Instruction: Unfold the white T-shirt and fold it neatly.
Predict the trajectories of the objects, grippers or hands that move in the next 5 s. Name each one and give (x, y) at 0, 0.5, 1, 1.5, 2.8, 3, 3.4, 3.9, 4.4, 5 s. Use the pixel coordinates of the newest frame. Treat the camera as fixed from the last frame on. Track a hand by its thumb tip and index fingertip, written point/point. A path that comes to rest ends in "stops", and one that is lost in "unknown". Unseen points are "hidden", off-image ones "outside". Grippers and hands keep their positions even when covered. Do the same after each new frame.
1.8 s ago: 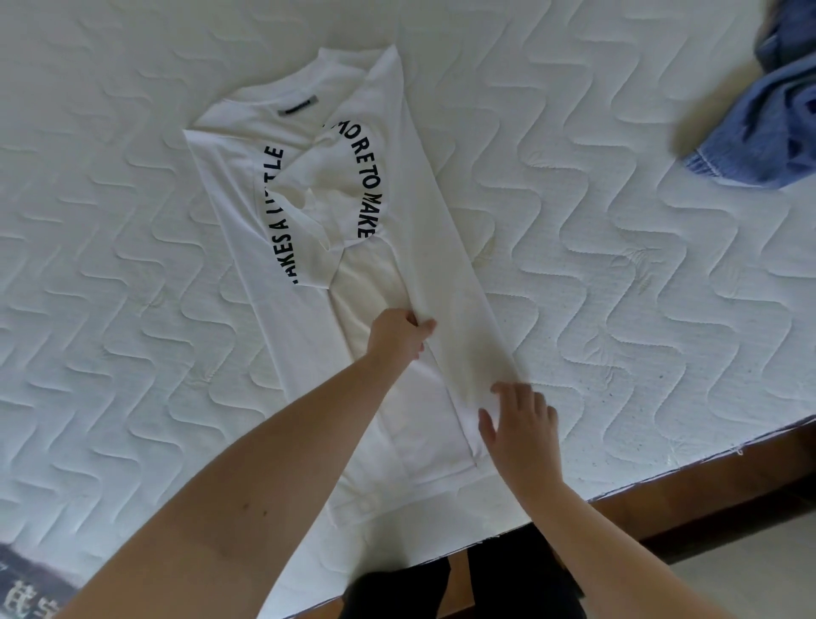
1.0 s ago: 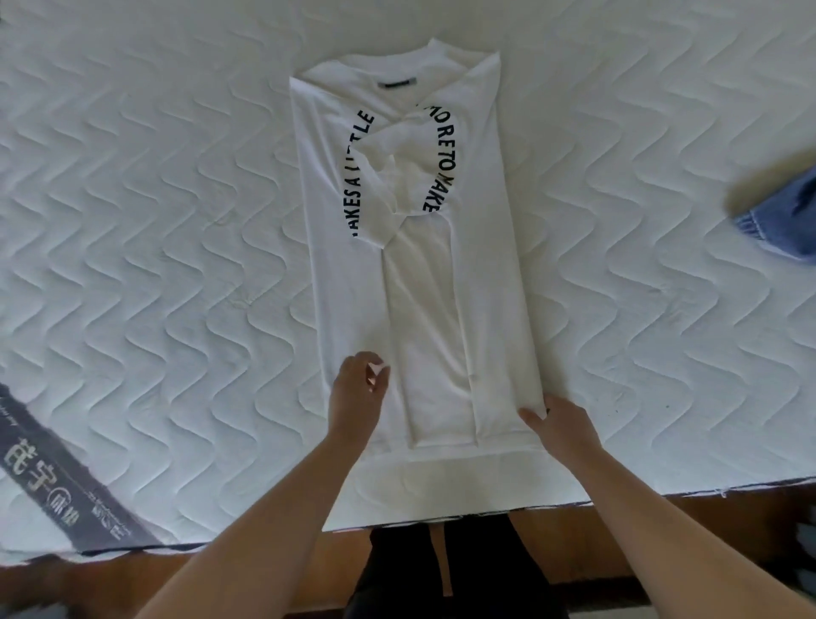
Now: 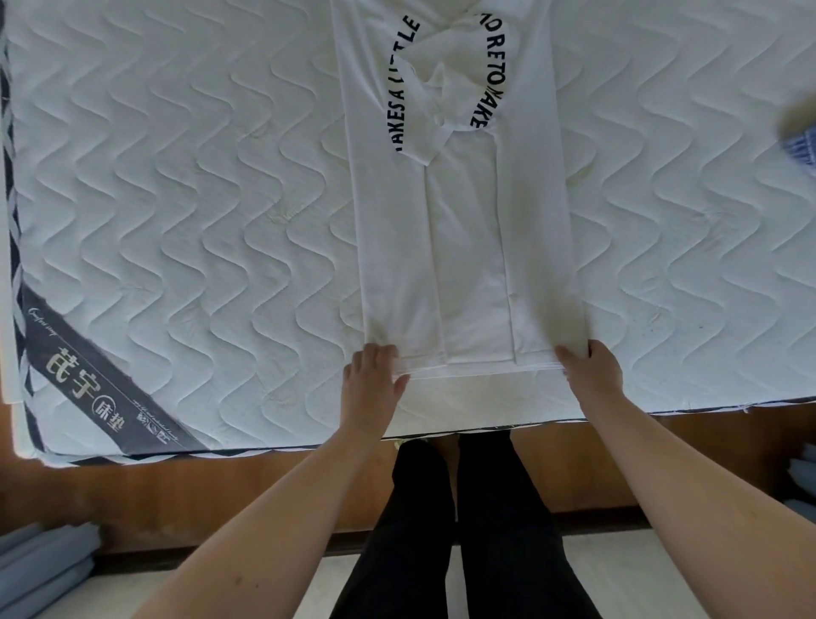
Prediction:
white T-shirt with black lettering: (459, 160) (460, 161) (459, 161) (458, 163) (465, 247) (465, 316) (455, 251) (459, 196) (453, 210) (453, 198)
left hand: (402, 380)/(390, 357) (372, 380)/(388, 361) (376, 394)/(378, 371) (380, 371)/(403, 351) (382, 431)/(387, 419) (372, 506)/(378, 493) (362, 295)/(373, 289) (372, 110)/(375, 111) (381, 110)/(379, 110) (385, 107)/(378, 101)
right hand: (558, 346)/(568, 354) (559, 346)/(564, 354) (562, 352)/(584, 338) (564, 365)/(542, 335) (599, 484)/(592, 463) (621, 569)/(620, 548) (620, 316)/(606, 297) (563, 96)/(559, 94) (525, 103)/(524, 101) (521, 104)/(534, 96)

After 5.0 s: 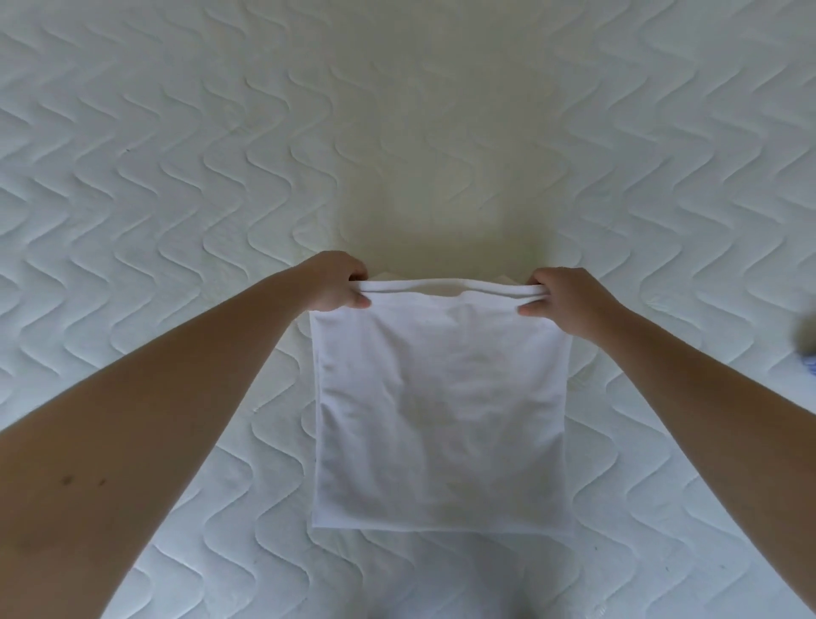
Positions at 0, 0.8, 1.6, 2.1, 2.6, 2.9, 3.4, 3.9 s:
white T-shirt with black lettering: (441, 408) (476, 282) (469, 349) (470, 354) (464, 346) (465, 346) (468, 360) (419, 482)
left hand: (368, 300)/(361, 289) (338, 362)/(364, 336) (345, 426)/(333, 421) (343, 418)/(346, 422) (348, 428)/(335, 429) (353, 430)/(340, 425) (340, 438)/(348, 440) (181, 533)/(205, 529)
right hand: (517, 307)/(532, 298) (608, 394)/(603, 381) (592, 447)/(592, 444) (588, 431)/(585, 445) (573, 439)/(571, 454) (570, 428)/(582, 436) (571, 452)/(571, 452) (656, 450)/(649, 449)

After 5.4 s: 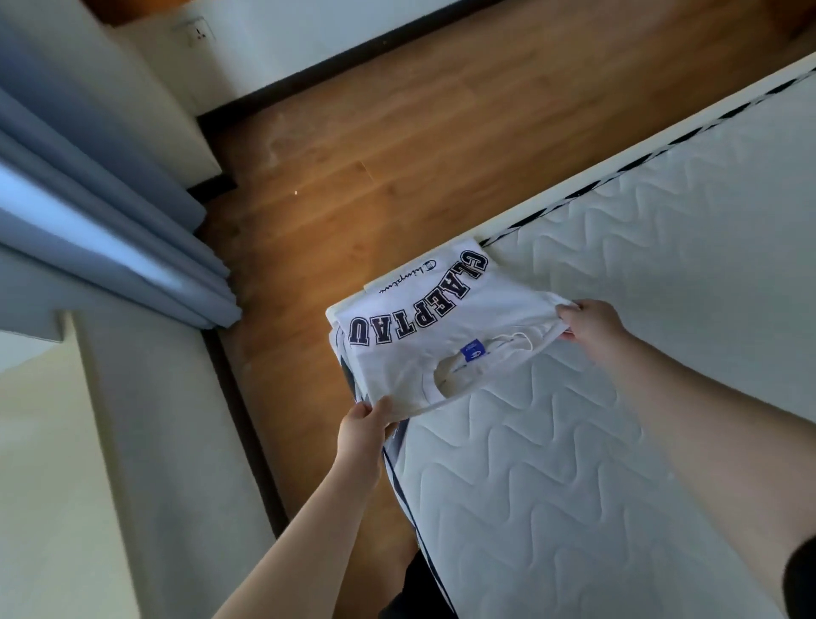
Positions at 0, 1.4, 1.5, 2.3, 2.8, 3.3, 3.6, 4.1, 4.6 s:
white T-shirt with black lettering: (440, 325) (505, 399) (504, 398) (523, 401) stops
left hand: (385, 401)/(388, 410) (476, 517)/(473, 526) (476, 516)/(473, 532) (484, 389)/(485, 356) (443, 378)/(435, 345) (447, 382)/(433, 346) (488, 466)/(486, 432) (532, 535)/(528, 493) outside
right hand: (560, 312)/(554, 317) (619, 427)/(625, 426) (627, 432)/(631, 429) (531, 393)/(536, 363) (484, 350)/(494, 322) (524, 365)/(545, 340) (550, 430)/(566, 404) (615, 552)/(624, 515) outside

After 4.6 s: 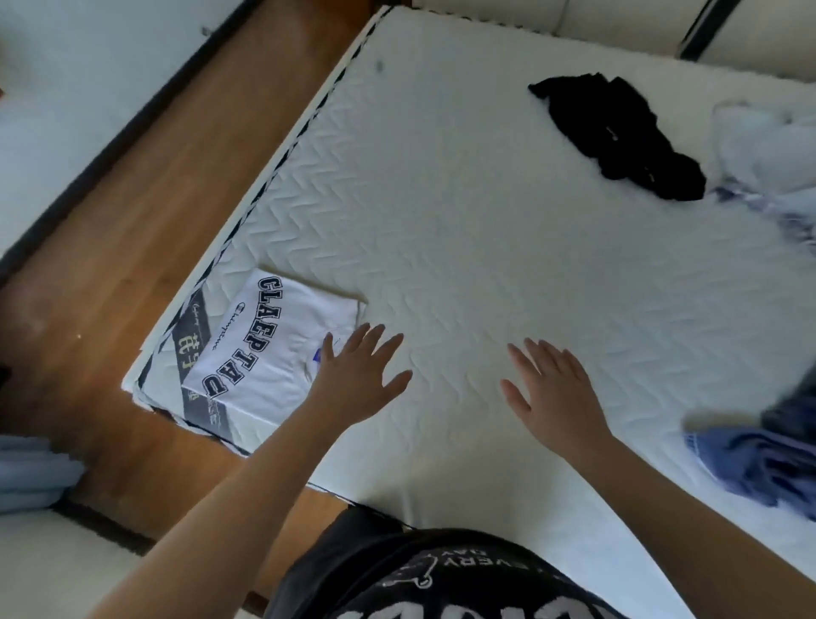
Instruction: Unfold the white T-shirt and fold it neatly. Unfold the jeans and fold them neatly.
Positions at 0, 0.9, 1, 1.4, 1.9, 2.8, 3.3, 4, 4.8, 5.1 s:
blue jeans: (765, 457) (765, 457) (765, 457) (765, 457) (765, 457) (765, 457) (765, 457) (766, 433) outside outside
left hand: (408, 370)/(399, 329) (698, 579)/(757, 483) outside outside outside outside outside outside outside outside
right hand: (507, 379)/(518, 349) outside outside outside outside outside outside outside outside outside

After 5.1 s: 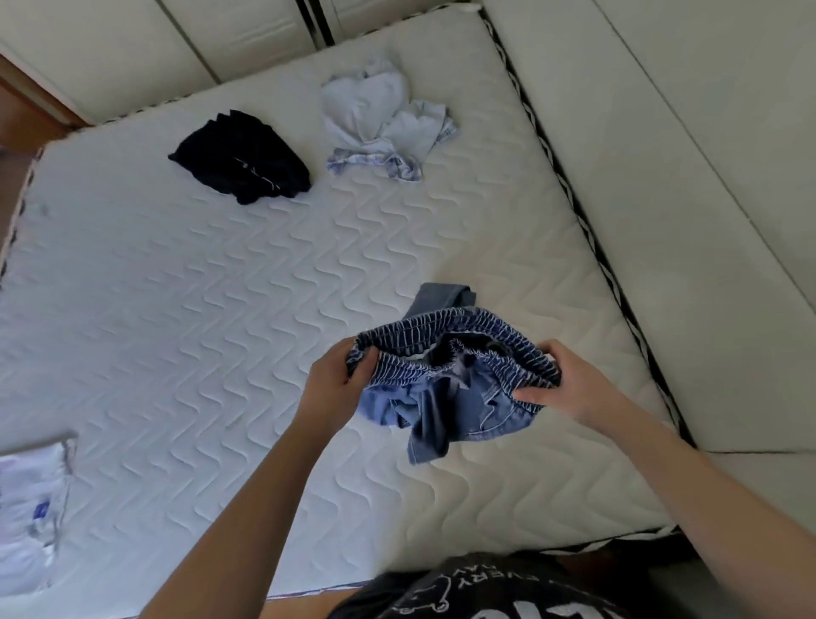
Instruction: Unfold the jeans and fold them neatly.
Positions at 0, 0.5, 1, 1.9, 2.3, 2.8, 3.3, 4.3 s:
blue jeans: (449, 389) (354, 405) (299, 443) (270, 463) (174, 418) outside outside outside
left hand: (371, 351)/(376, 353) (207, 388)/(206, 369) (148, 464)/(133, 455) (19, 428)/outside outside unknown
right hand: (511, 395)/(526, 362) (392, 374)/(375, 350) (322, 451)/(331, 433) (286, 408)/(318, 407) (108, 172)/(103, 222) unknown

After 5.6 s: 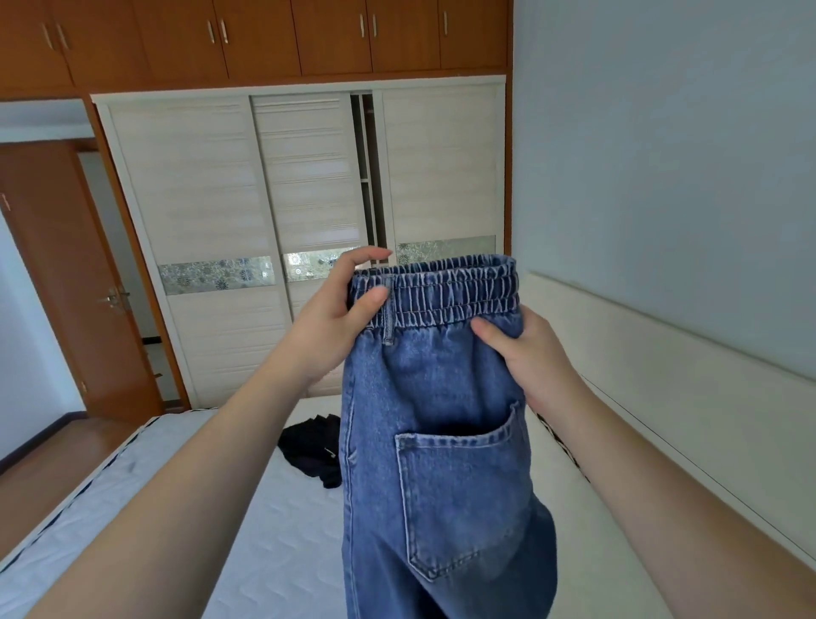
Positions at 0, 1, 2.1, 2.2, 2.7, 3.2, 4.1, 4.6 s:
blue jeans: (444, 472) (483, 506) (442, 538) (446, 526) (530, 441) (622, 487) outside outside
left hand: (391, 283)/(389, 251) (426, 357)/(432, 336) (342, 380)/(361, 344) (329, 380)/(349, 339) (371, 362)/(372, 331) (451, 444)/(431, 418) outside outside
right hand: (469, 317)/(472, 302) (493, 374)/(487, 360) (510, 480)/(500, 468) (518, 468)/(509, 455) (617, 367)/(611, 355) (687, 385)/(681, 376) (424, 618)/outside outside

